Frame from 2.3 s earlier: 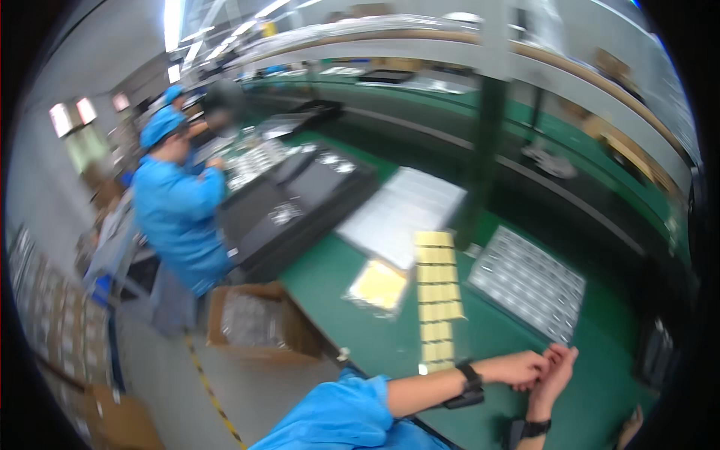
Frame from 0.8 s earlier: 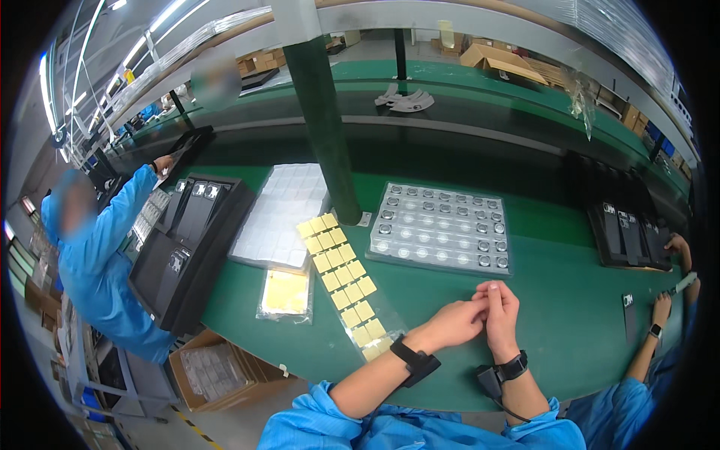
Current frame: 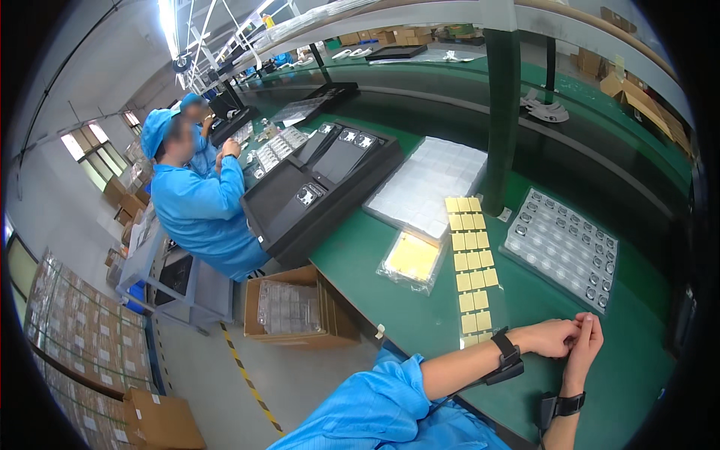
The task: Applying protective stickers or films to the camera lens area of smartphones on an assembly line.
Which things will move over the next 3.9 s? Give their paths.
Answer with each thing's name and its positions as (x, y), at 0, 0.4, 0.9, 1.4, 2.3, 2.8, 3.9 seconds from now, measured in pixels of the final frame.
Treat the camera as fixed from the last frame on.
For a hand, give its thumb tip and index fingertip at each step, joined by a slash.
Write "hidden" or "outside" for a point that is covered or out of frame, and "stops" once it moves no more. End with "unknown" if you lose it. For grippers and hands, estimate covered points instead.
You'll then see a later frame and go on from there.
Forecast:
phone back cover: hidden hidden hidden hidden hidden (557, 335) (526, 351)
small black camera lens insert: (594, 279) (594, 279) (594, 279) (594, 279) (594, 279) (594, 279) (569, 276)
left hand: (566, 349)/(572, 345) (564, 351)/(568, 347) (561, 350)/(567, 348) (548, 341)/(552, 345) (568, 331)/(570, 334) (546, 304)/(565, 307) (532, 339)/(545, 322)
right hand: (591, 314)/(578, 320) (588, 316)/(576, 323) (577, 321)/(569, 320) (569, 315)/(564, 313) unknown

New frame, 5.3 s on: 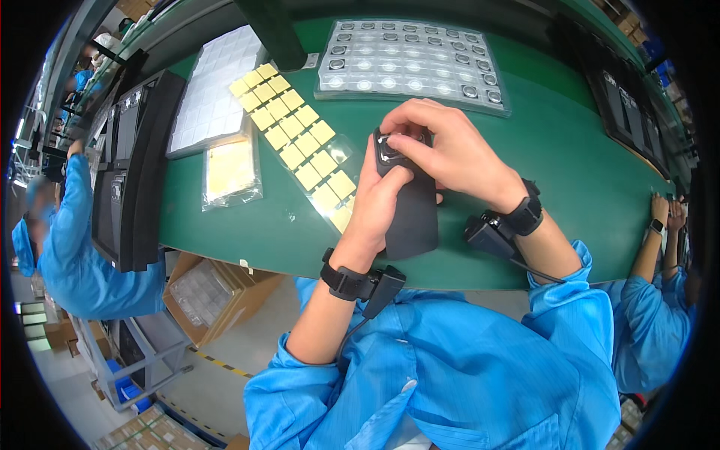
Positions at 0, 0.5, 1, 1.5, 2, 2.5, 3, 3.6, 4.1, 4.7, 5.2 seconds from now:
phone back cover: (407, 197) (405, 196) (405, 200) (376, 243) (385, 267) (379, 261) (371, 257) (388, 256) (360, 262) (278, 264) (267, 270)
small black camera lens insert: (388, 146) (381, 146) (381, 144) (363, 188) (362, 213) (360, 216) (354, 206) (362, 214) (340, 203) (314, 201) (252, 214)
left hand: (412, 168)/(405, 129) (403, 165)/(397, 127) (381, 155)/(398, 129) (362, 197)/(393, 162) (361, 222)/(392, 181) (370, 227)/(367, 160) (357, 218)/(358, 160) (367, 224)/(388, 179) (332, 211)/(352, 173) (325, 231)/(251, 187) (252, 238)/(271, 209)
right hand: (400, 139)/(393, 133) (389, 142)/(386, 140) (392, 141)/(387, 134) (376, 175)/(362, 154) (374, 215)/(357, 172) (378, 205)/(364, 138) (375, 194)/(365, 135) (377, 205)/(358, 178) (371, 208)/(352, 195) (324, 192)/(320, 197) (367, 169)/(360, 158)

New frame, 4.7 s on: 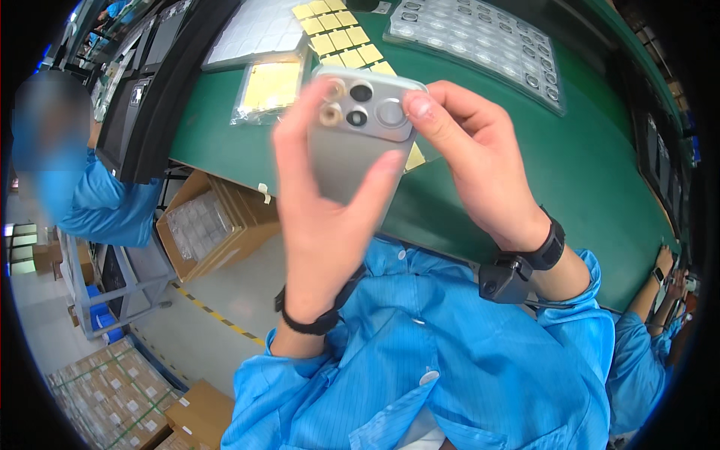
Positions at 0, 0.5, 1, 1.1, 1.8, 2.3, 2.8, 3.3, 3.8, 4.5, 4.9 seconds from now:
phone back cover: (354, 152) (311, 183) (353, 160) (356, 164) (358, 170) (396, 167) (439, 169) (442, 178) (441, 191) (442, 188) (438, 185)
small black camera lens insert: (389, 112) (293, 127) (348, 108) (357, 114) (361, 119) (418, 106) (468, 109) (472, 111) (472, 118) hidden hidden
yellow protective sticker: (414, 155) (414, 155) (414, 155) (414, 155) (410, 159) (441, 126) (471, 135) (475, 132) (469, 134) (466, 129) (458, 126)
left hand: (389, 151)/(324, 74) (287, 152)/(313, 129) (339, 125)/(369, 114) (344, 126)/(370, 112) (350, 133)/(371, 113) (395, 128)/(420, 100) (411, 127)/(452, 85) (425, 130)/(469, 95) (429, 150)/(466, 103) (459, 163)/(449, 110) (453, 145)/(456, 119)
right hand: (408, 104)/(390, 116) (430, 113)/(422, 102) (418, 151)/(407, 131) (420, 152)/(409, 132) (424, 153)/(424, 148) (470, 122)/(468, 94) (509, 127)/(516, 96) (515, 121)/(519, 87) (509, 130)/(514, 96) (488, 130)/(490, 103) (473, 119)/(485, 107)

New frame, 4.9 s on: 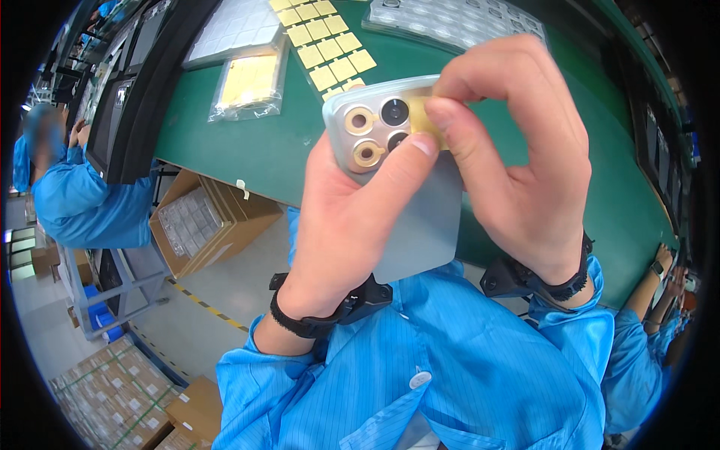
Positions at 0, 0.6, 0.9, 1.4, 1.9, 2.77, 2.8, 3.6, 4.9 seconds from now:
phone back cover: (405, 182) (403, 182) (403, 174) (405, 172) (405, 203) (401, 192) (403, 194) (412, 182) (241, 92)
yellow protective sticker: (425, 116) (431, 125) (427, 128) (422, 113) (411, 134) (424, 146) (426, 147) (436, 139) (262, 33)
left hand: (419, 137)/(426, 108) (408, 118)/(443, 116) (386, 104)/(428, 108) (377, 100)/(408, 91) (385, 147)/(386, 106) (402, 145)/(400, 127) (402, 145)/(399, 124) (423, 147)/(425, 107) (181, 85)/(272, 60)
right hand: (438, 107)/(448, 91) (436, 83)/(433, 115) (428, 83)/(436, 128) (425, 109)/(420, 125) (436, 100)/(413, 145) (425, 103)/(415, 133) (425, 103)/(413, 132) (441, 120)/(426, 98) (390, 132)/(392, 75)

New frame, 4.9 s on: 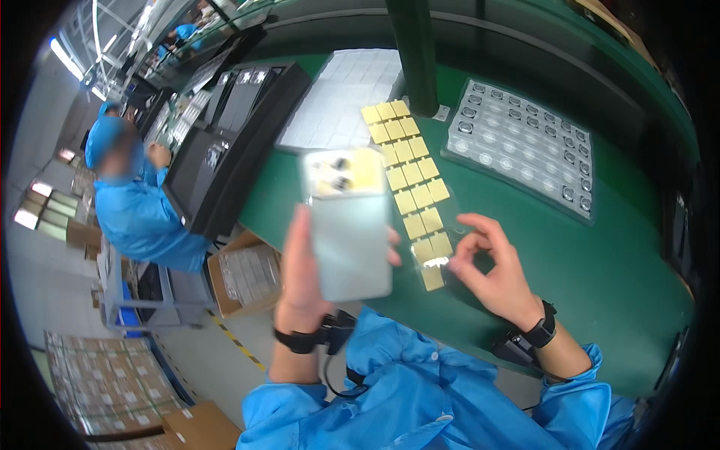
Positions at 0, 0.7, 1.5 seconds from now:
phone back cover: (348, 223) (272, 189) (194, 159)
left hand: (296, 203)/(372, 197) (278, 196)/(263, 184) (202, 159)/(194, 150)
right hand: (452, 263)/(460, 218) (472, 240)/(465, 230) (478, 246)/(471, 231)

